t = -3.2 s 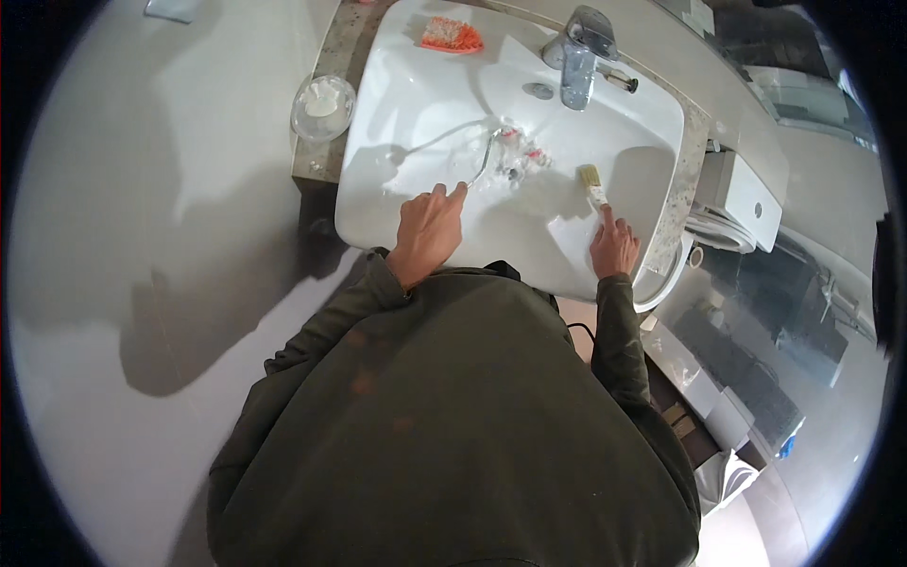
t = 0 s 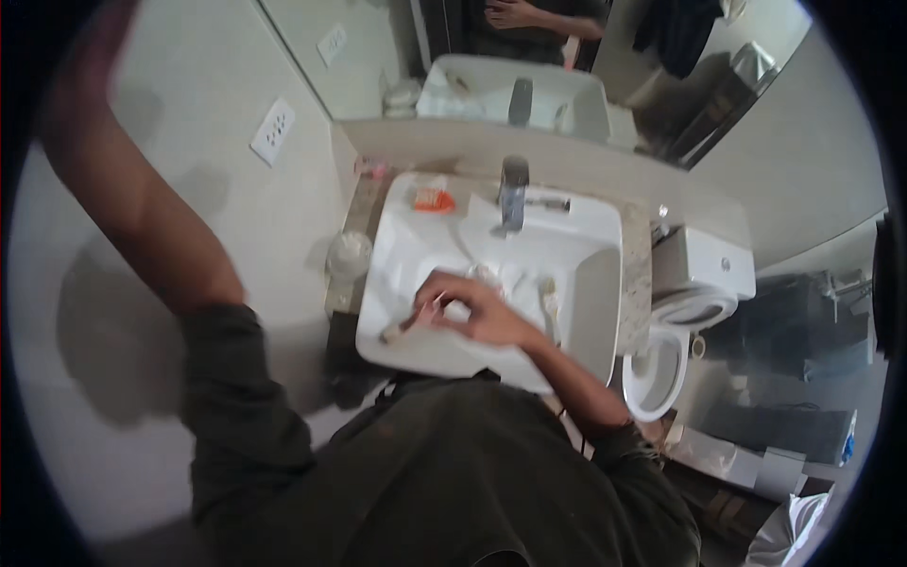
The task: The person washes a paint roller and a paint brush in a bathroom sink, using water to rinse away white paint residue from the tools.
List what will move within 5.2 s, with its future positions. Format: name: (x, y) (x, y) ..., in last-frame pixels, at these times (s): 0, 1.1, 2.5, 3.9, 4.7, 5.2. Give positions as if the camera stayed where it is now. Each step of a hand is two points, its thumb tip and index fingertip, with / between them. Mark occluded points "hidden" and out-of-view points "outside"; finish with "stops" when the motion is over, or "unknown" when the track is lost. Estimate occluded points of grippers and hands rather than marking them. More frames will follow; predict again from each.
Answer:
small paint roller with yellow-tipped handle: (437, 302) (466, 294) (473, 306) (471, 302) stops
right hand: (426, 323)/(420, 309) (486, 275)/(499, 264) (494, 276)/(494, 266) (500, 283)/(495, 267) (494, 274)/(505, 290) (489, 268)/(492, 275)

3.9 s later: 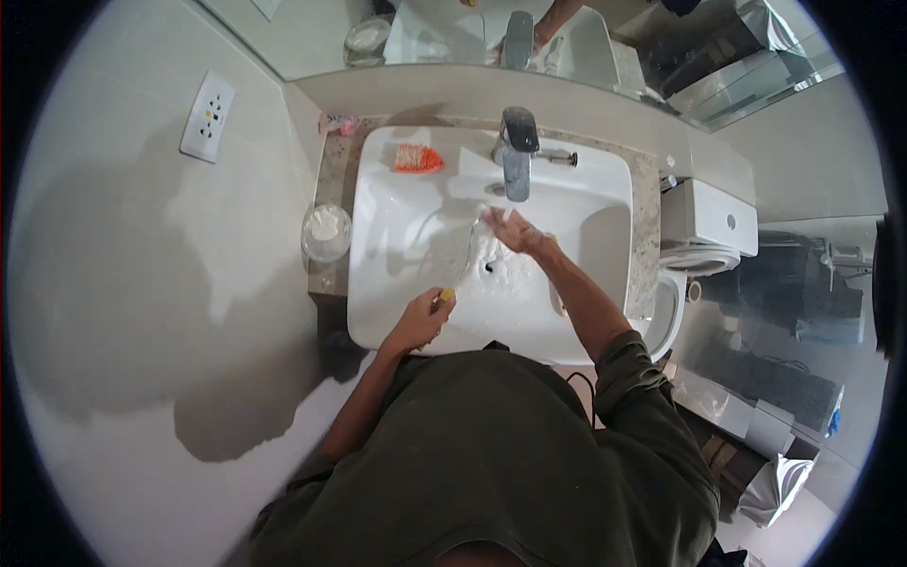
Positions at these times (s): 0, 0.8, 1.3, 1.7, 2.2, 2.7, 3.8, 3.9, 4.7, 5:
small paint roller with yellow-tipped handle: (466, 264) (468, 267) (461, 266) (468, 260) (464, 264) (471, 258) (464, 268) (461, 266) (447, 264) (450, 263)
left hand: (458, 301)/(454, 301) (453, 305)/(451, 303) (455, 303)/(451, 307) (460, 299)/(457, 301) (452, 303)/(450, 309) (456, 299)/(454, 302) (447, 305)/(446, 306) (449, 303)/(449, 308) (434, 295)/(439, 301) (439, 295)/(445, 303)
right hand: (493, 230)/(487, 212) (488, 224)/(501, 241) (482, 216)/(485, 222) (485, 208)/(490, 212) (493, 241)/(496, 227) (489, 225)/(496, 216) (490, 235)/(484, 230) (492, 238)/(487, 227) (514, 207)/(491, 213) (520, 197)/(506, 207)

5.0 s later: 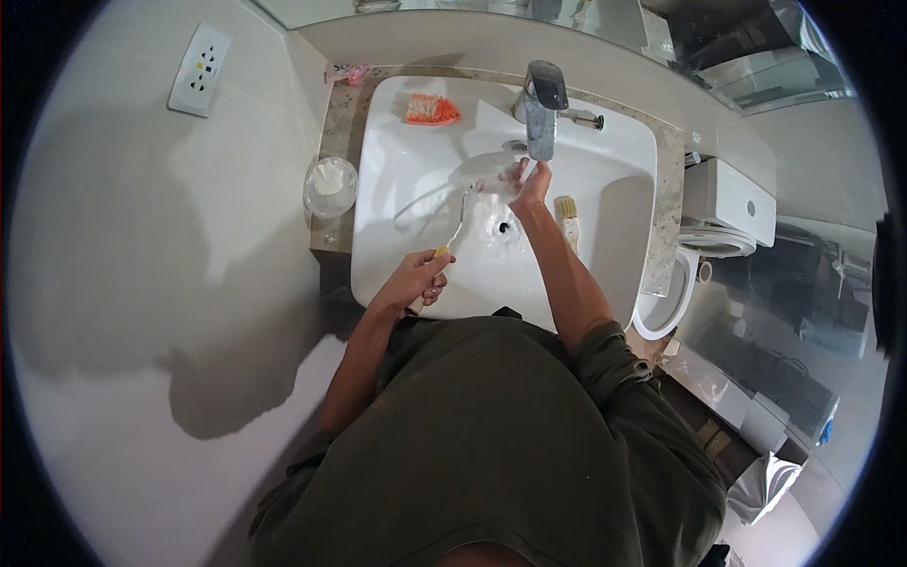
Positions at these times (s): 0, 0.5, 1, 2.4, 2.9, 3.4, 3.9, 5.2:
small paint roller with yellow-tipped handle: (461, 223) (458, 219) (465, 229) (472, 227) (473, 226) (470, 230) (476, 232) (479, 249)
left hand: (448, 256)/(453, 265) (454, 252)/(454, 263) (463, 261)/(466, 269) (465, 261)/(470, 268) (466, 260)/(471, 267) (468, 263)/(472, 270) (469, 265)/(473, 271) (480, 285)/(470, 292)
right hand: (536, 157)/(521, 166) (512, 160)/(502, 162) (537, 162)/(516, 173) (531, 163)/(522, 172) (518, 160)/(508, 169) (523, 164)/(510, 168) (529, 161)/(517, 175) (509, 223)/(500, 212)

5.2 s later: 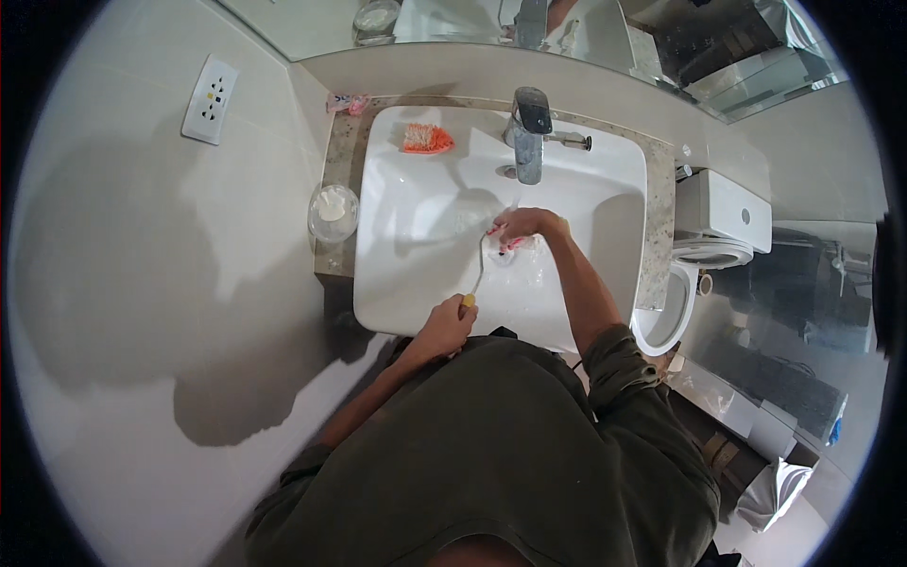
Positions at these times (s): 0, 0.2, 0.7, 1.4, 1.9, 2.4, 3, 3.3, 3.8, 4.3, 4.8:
small paint roller with yellow-tipped handle: (480, 271) (488, 258) (486, 252) (484, 253) (478, 255) (475, 254) (481, 246) (486, 258) (485, 265) (486, 273) (487, 262)
left hand: (481, 305)/(472, 312) (483, 296)/(474, 305) (487, 289)/(477, 298) (480, 290)/(473, 296) (469, 290)/(463, 300) (471, 289)/(468, 300) (483, 283)/(479, 295) (488, 289)/(485, 300) (475, 285)/(486, 298) (486, 302)/(489, 311) (485, 300)/(473, 297)
right hand: (511, 246)/(503, 236) (491, 236)/(490, 224) (501, 219)/(500, 212) (505, 226)/(505, 222) (513, 211)/(500, 213) (535, 198)/(530, 204) (527, 186)/(515, 193) (528, 191)/(516, 200) (520, 188)/(511, 205) (528, 201)/(518, 211) (502, 228)/(505, 210)

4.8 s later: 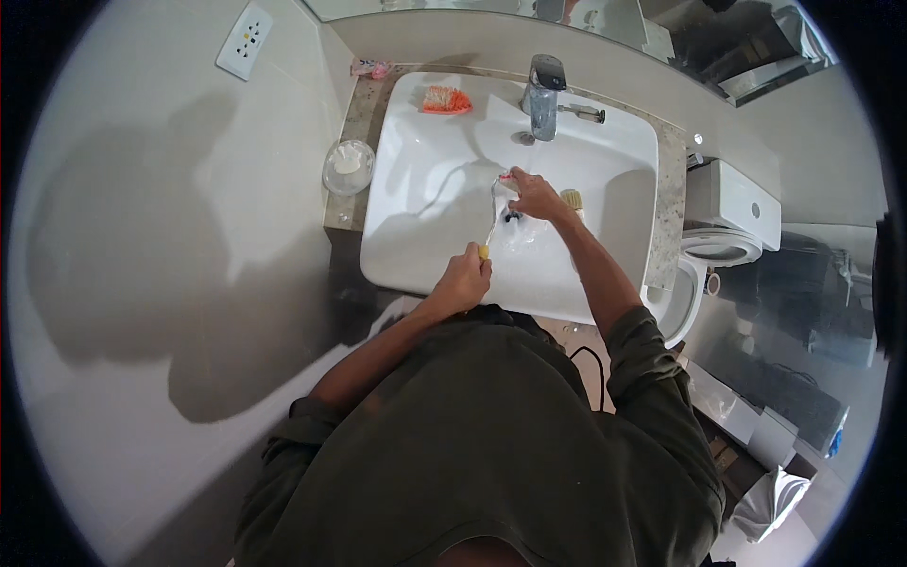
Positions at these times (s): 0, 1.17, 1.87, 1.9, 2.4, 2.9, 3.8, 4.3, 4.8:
small paint roller with yellow-tipped handle: (493, 223) (501, 212) (507, 214) (490, 216) (509, 213) (496, 218) (492, 218) (454, 218) (441, 224)
flat paint brush with pale handle: (574, 210) (574, 210) (574, 210) (574, 210) (574, 210) (574, 210) (577, 240) (540, 214) (520, 206)
left hand: (490, 260)/(478, 258) (497, 249)/(483, 249) (505, 250)/(491, 250) (496, 253)/(483, 253) (504, 252)/(492, 250) (492, 255)/(480, 254) (484, 257)/(473, 253) (453, 262)/(443, 265) (447, 264)/(437, 270)
right hand: (509, 197)/(513, 181) (507, 175)/(515, 175) (517, 182)/(519, 173) (504, 185)/(508, 176) (509, 175)/(513, 173) (515, 194)/(530, 191) (561, 209)/(575, 190) (521, 187)/(519, 187) (515, 177)/(512, 177)

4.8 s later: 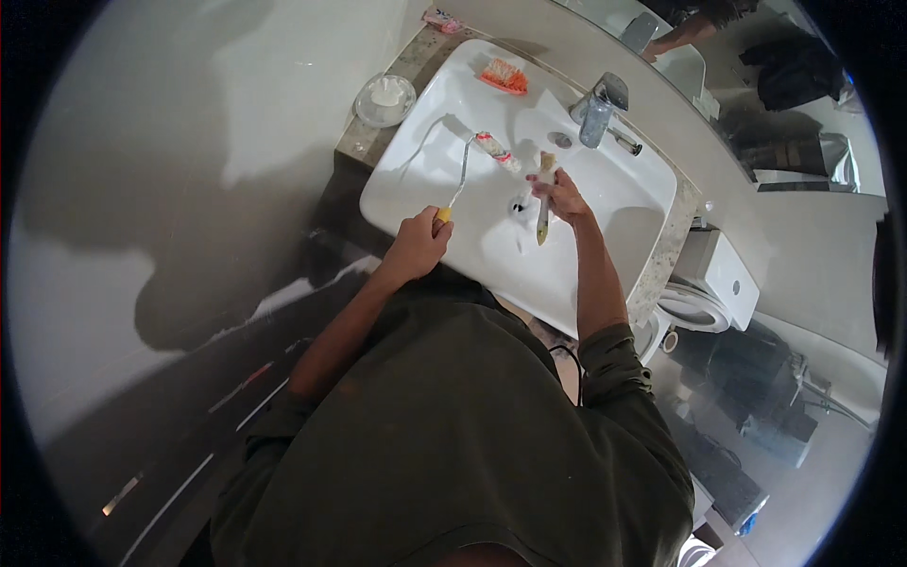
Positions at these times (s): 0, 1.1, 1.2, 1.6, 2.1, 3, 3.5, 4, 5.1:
small paint roller with yellow-tipped handle: (461, 184) (535, 198) (527, 199) (512, 195) (518, 194) (552, 212) (539, 200) (523, 197) (533, 210)
flat paint brush with pale handle: (544, 196) (610, 244) (603, 243) (566, 223) (582, 223) (613, 183) (604, 184) (555, 220) (596, 187)
left hand: (452, 225)/(439, 228) (498, 224)/(499, 211) (490, 227)/(492, 213) (477, 229)/(478, 218) (481, 225)/(484, 212) (518, 229)/(531, 250) (517, 233)/(516, 245) (486, 229)/(490, 212) (509, 243)/(504, 251)
right hand: (539, 171)/(535, 170) (587, 190)/(590, 188) (579, 178)/(578, 177) (557, 161)/(554, 164) (574, 170)/(569, 165) (608, 177)/(616, 181) (607, 183)/(609, 177) (552, 194)/(558, 198) (593, 196)/(599, 189)

